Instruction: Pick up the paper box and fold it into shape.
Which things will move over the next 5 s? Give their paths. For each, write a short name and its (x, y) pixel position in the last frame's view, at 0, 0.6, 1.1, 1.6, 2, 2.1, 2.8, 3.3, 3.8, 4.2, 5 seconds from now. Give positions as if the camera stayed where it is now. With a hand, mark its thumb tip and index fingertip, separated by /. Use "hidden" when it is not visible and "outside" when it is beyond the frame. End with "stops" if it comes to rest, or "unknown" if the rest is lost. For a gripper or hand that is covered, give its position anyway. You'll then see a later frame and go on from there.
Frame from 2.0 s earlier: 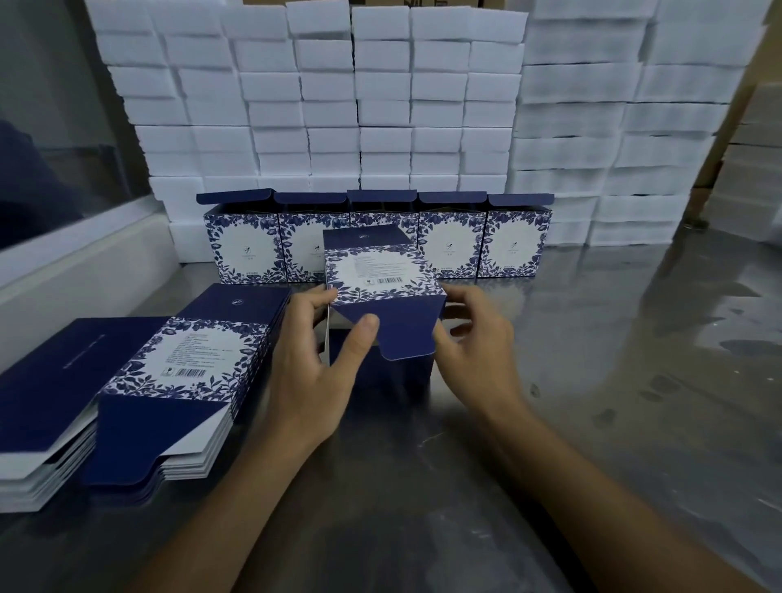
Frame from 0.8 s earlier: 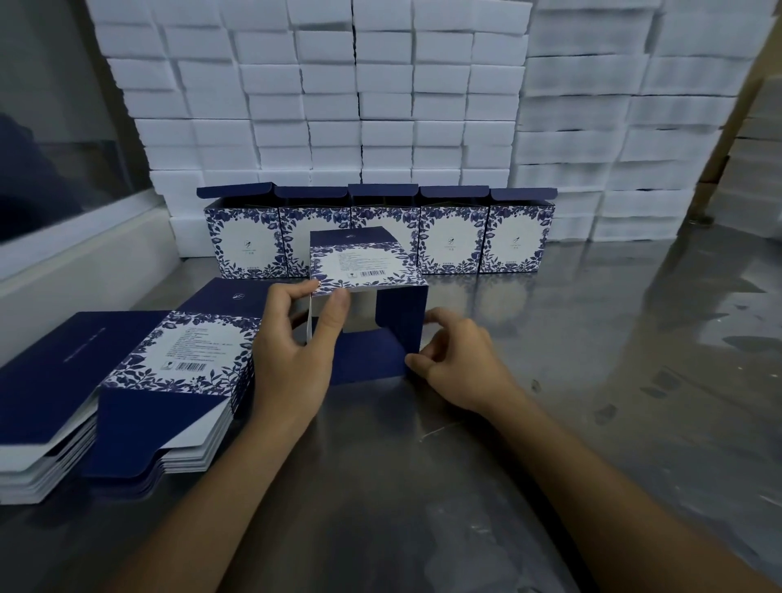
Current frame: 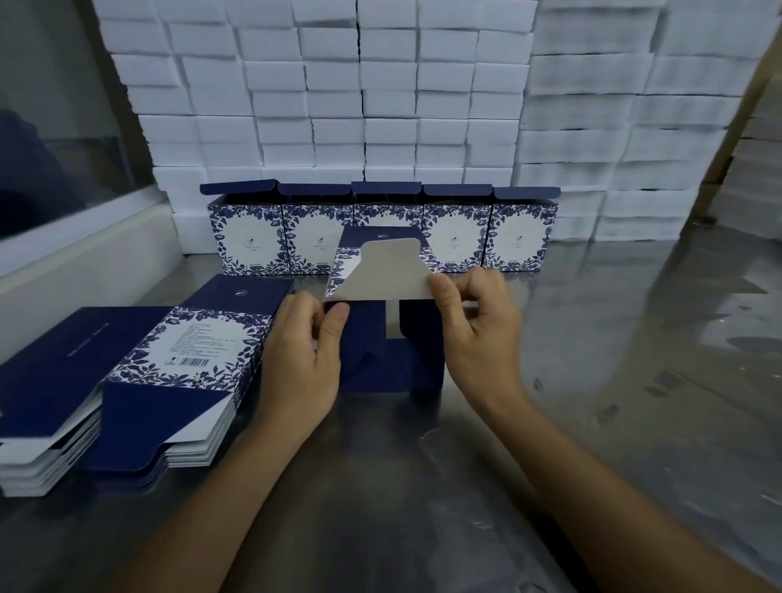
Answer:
navy floral paper box: (385, 308) (388, 306) (388, 305) (386, 301) (378, 300) (380, 298) (381, 303) (385, 302) (379, 305) (369, 272) (386, 300)
left hand: (338, 302)/(323, 326) (356, 326)/(338, 349) (353, 352)/(333, 373) (345, 310)/(344, 266) (349, 307)/(347, 286) (352, 306)/(351, 286) (356, 310)/(345, 283) (380, 339)/(331, 270) (368, 332)/(326, 278) (327, 302)/(320, 281) (367, 320)/(336, 304)
right hand: (439, 271)/(453, 306) (441, 271)/(451, 302) (440, 270)/(451, 299) (438, 294)/(434, 285) (393, 301)/(386, 294) (377, 302)/(367, 293) (402, 294)/(401, 289) (427, 289)/(422, 279) (399, 327)/(421, 279) (409, 302)/(422, 308) (416, 295)/(409, 282)

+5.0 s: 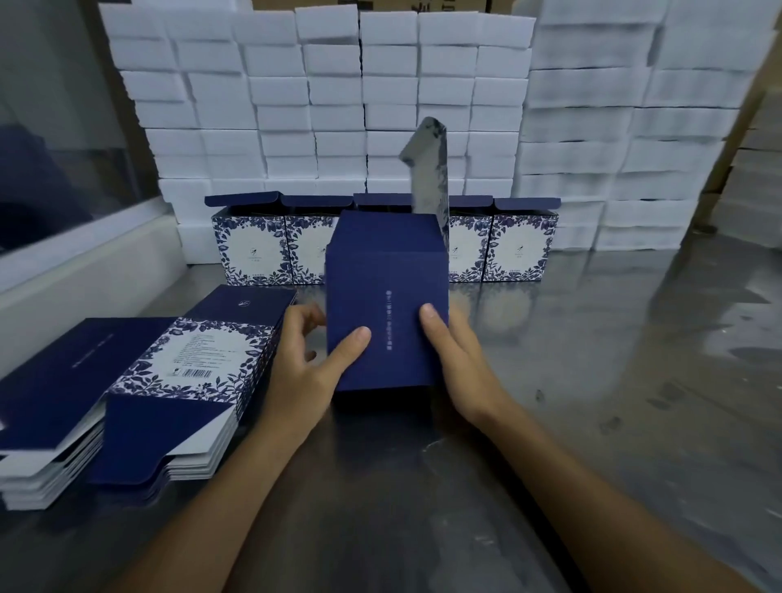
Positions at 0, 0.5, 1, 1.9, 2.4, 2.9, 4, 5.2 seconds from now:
navy floral paper box: (387, 312) (378, 298) (396, 308) (380, 302) (383, 305) (396, 318) (340, 318) (376, 330)
left hand: (369, 332)/(338, 316) (392, 375)/(334, 314) (390, 384)/(353, 309) (387, 377)/(345, 321) (399, 344)/(355, 301) (352, 313)/(322, 267) (268, 260)/(274, 275) (347, 302)/(354, 317)
right hand: (418, 307)/(410, 294) (445, 299)/(445, 318) (459, 302)/(457, 338) (414, 311)/(433, 359) (440, 324)/(421, 316) (437, 328)/(425, 327) (413, 309)/(391, 269) (425, 303)/(415, 311)

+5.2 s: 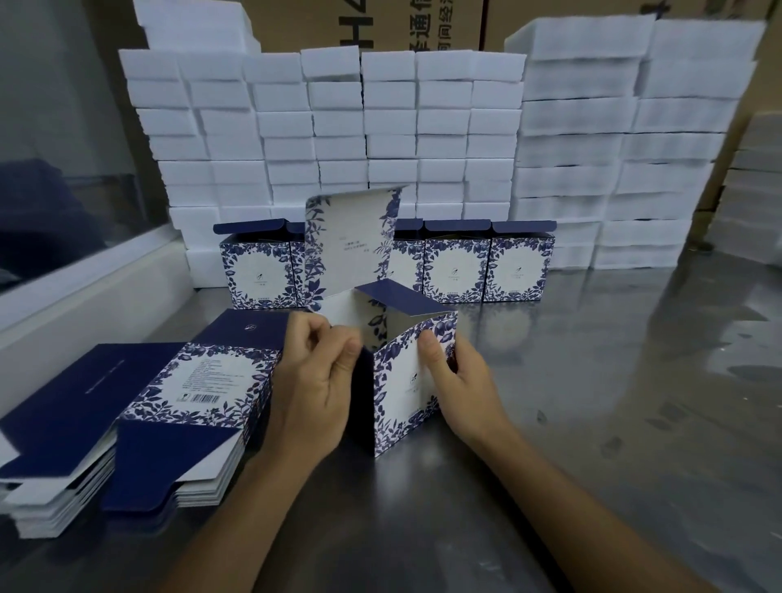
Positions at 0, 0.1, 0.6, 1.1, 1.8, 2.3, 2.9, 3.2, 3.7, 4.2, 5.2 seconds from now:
navy floral paper box: (379, 355) (379, 351) (363, 350) (377, 350) (397, 354) (388, 348) (390, 353) (389, 350) (379, 344) (372, 344) (385, 376)
left hand: (351, 329)/(357, 342) (358, 331)/(361, 336) (277, 323)/(293, 319) (363, 342)/(297, 295) (350, 340)/(351, 314) (354, 340)/(354, 321) (356, 335)/(354, 315) (351, 335)/(349, 313) (353, 343)/(321, 291) (339, 349)/(307, 304) (346, 335)/(319, 291)
right hand: (426, 328)/(416, 335) (424, 332)/(423, 327) (405, 344)/(409, 350) (429, 330)/(437, 303) (464, 310)/(448, 293) (380, 340)/(368, 326) (406, 328)/(405, 319) (439, 320)/(431, 314) (414, 343)/(454, 292) (425, 331)/(443, 305) (419, 325)/(430, 289)

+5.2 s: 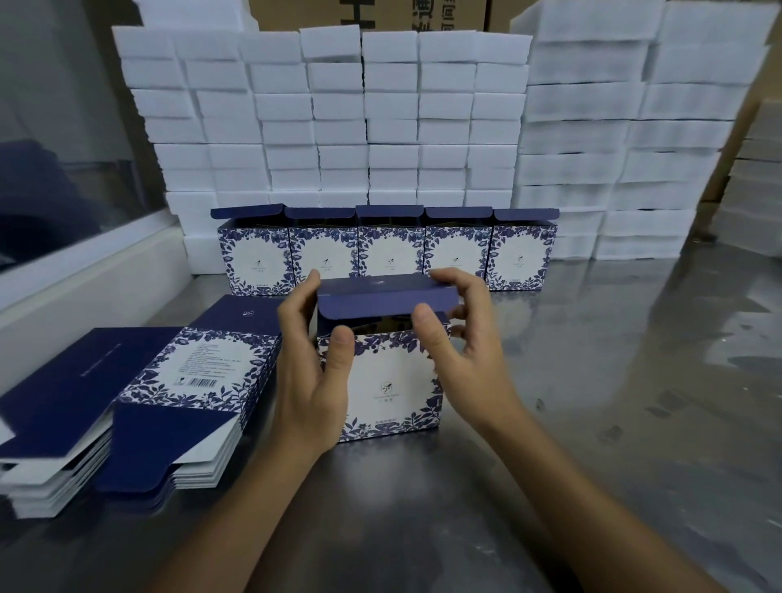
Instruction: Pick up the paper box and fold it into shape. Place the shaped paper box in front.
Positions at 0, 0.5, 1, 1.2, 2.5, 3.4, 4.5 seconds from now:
navy floral paper box: (384, 361) (383, 352) (386, 342) (385, 342) (341, 328) (280, 186) (251, 179)
left hand: (344, 318)/(318, 274) (336, 326)/(343, 297) (359, 324)/(363, 297) (358, 322)/(359, 301) (392, 350)/(322, 288) (338, 232)/(250, 156) (286, 190)/(220, 135)
right hand: (419, 309)/(431, 274) (408, 324)/(412, 309) (383, 318)/(374, 308) (384, 311)/(380, 309) (405, 325)/(395, 287) (420, 343)/(415, 356) (409, 312)/(413, 329)

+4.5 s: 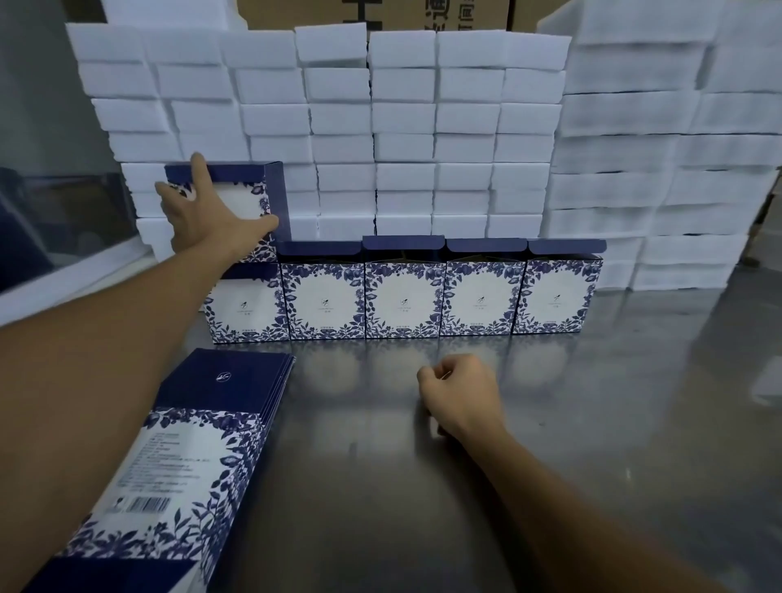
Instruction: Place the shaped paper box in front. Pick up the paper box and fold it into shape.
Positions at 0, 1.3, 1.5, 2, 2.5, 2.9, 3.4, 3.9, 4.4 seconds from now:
navy floral paper box: (153, 471) (112, 478) (83, 492) (198, 437) (337, 452) (417, 485) (419, 419) (390, 408) (434, 436)
left hand: (277, 219)/(196, 154) (234, 453)/(199, 422) (226, 479)/(224, 405) (367, 453)/(381, 354) (504, 482)/(520, 400) (355, 399)/(306, 358) (295, 387)/(308, 382) (357, 405)/(390, 379) (349, 382)/(410, 384)
right hand: (430, 372)/(437, 394) (478, 457)/(481, 487) (478, 457)/(481, 485) (485, 419)/(465, 445) (514, 423)/(498, 425) (556, 420)/(546, 428) (551, 387)/(507, 370) (453, 407)/(446, 370) (526, 392)/(482, 356)

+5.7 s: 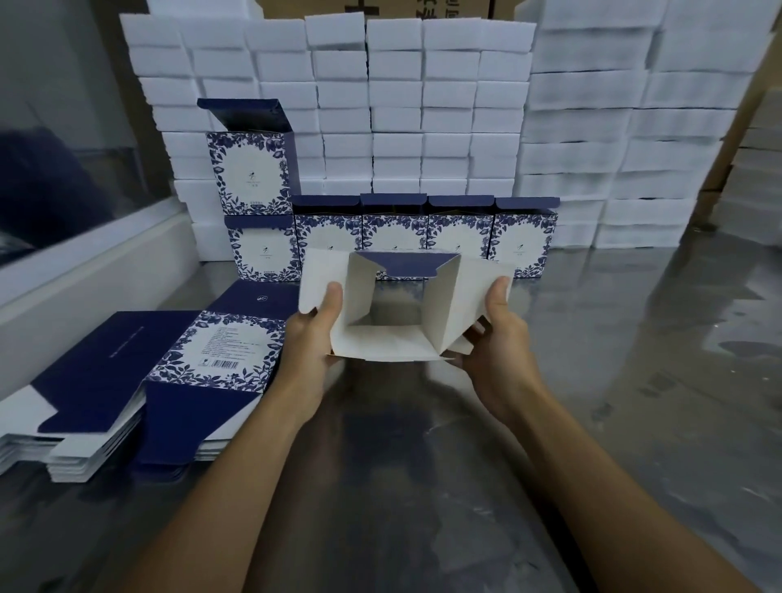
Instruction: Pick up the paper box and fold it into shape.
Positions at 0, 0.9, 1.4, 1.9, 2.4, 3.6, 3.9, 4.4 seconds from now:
navy floral paper box: (398, 306) (390, 303) (382, 301) (401, 298) (408, 293) (399, 282) (399, 286) (393, 293)
left hand: (337, 285)/(350, 290) (325, 281)/(330, 326) (311, 279)/(326, 303) (350, 301)/(346, 309) (365, 302)/(365, 313) (370, 311)/(381, 331) (370, 318)/(371, 333) (353, 318)/(353, 329)
right hand: (499, 276)/(452, 286) (483, 298)/(478, 293) (423, 322)/(422, 307) (444, 310)/(460, 307) (423, 314)/(436, 359) (420, 312)/(420, 358) (437, 315)/(433, 352) (458, 314)/(450, 349)

